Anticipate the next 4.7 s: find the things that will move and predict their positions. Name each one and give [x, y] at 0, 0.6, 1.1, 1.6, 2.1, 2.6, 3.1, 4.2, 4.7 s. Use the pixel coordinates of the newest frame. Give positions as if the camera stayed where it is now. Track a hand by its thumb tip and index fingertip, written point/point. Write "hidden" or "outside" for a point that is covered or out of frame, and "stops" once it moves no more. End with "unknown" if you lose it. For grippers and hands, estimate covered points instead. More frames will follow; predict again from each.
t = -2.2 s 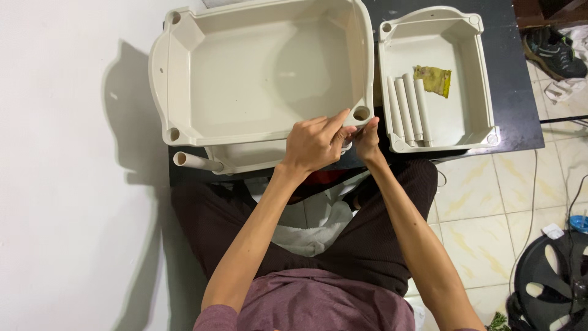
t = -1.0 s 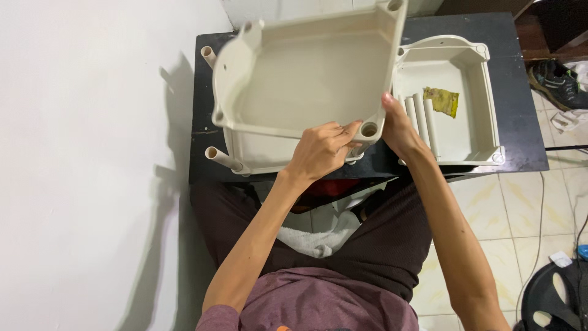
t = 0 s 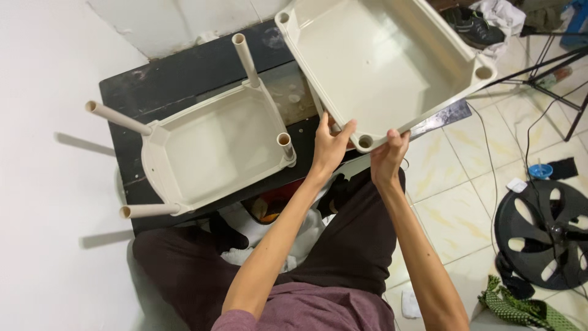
cream plastic rack tray: [381, 57] [375, 80] [372, 68] [366, 66] [356, 72] stops
cream plastic tube: [287, 148] [287, 148] [287, 148] [287, 148] [281, 147] stops
left hand: [355, 121]/[342, 108] [347, 130]/[340, 114] [343, 125]/[325, 113] [347, 135]/[333, 118] [278, 169]/[266, 153] [279, 166]/[275, 152] stops
right hand: [389, 132]/[396, 115] [408, 125]/[427, 114] [397, 126]/[437, 121] [391, 121]/[418, 105] [262, 139]/[270, 144] [258, 135]/[268, 151] [258, 139]/[268, 153] [255, 137]/[268, 151] [260, 138]/[270, 153]

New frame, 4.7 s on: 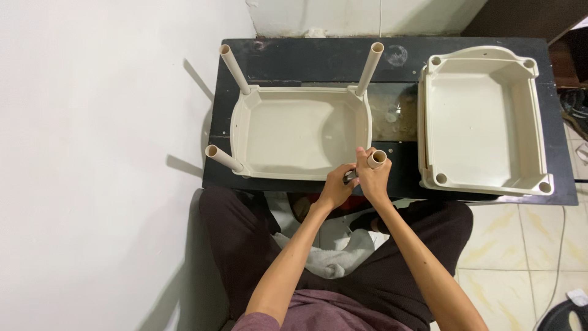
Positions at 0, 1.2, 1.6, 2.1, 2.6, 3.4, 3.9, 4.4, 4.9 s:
cream plastic tube: [368, 165] [374, 169] [371, 168] [373, 165] [370, 166] [377, 162] [412, 150] [474, 166] [465, 165]
right hand: [359, 151]/[362, 167] [361, 160]/[369, 174] [360, 158]/[363, 169] [358, 160]/[365, 171] [356, 159]/[363, 172] [360, 163]/[364, 170] [390, 153]/[384, 156] [455, 156]/[470, 157] [446, 169]/[443, 160]

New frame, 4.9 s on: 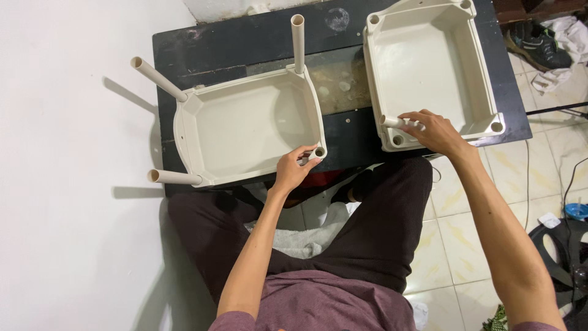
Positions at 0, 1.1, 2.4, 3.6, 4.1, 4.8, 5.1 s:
cream plastic tray with upright posts: [249, 126] [259, 132] [295, 128] [293, 116] [295, 114] stops
cream plastic tube: [413, 124] [386, 74] stops
cream plastic tube: [175, 177] [181, 187] [208, 190] [207, 165] [199, 174] stops
left hand: [320, 160]/[316, 147] [211, 178]/[203, 172] [247, 171]/[245, 170] [244, 170]/[244, 162] [241, 169]/[245, 165] [245, 173]/[248, 167] [246, 170]/[247, 162]
right hand: [404, 128]/[400, 119] [299, 171]/[286, 166] [213, 182]/[219, 174] [211, 159]/[226, 163] [199, 155]/[212, 165] [205, 161]/[223, 167] [197, 150]/[212, 163]

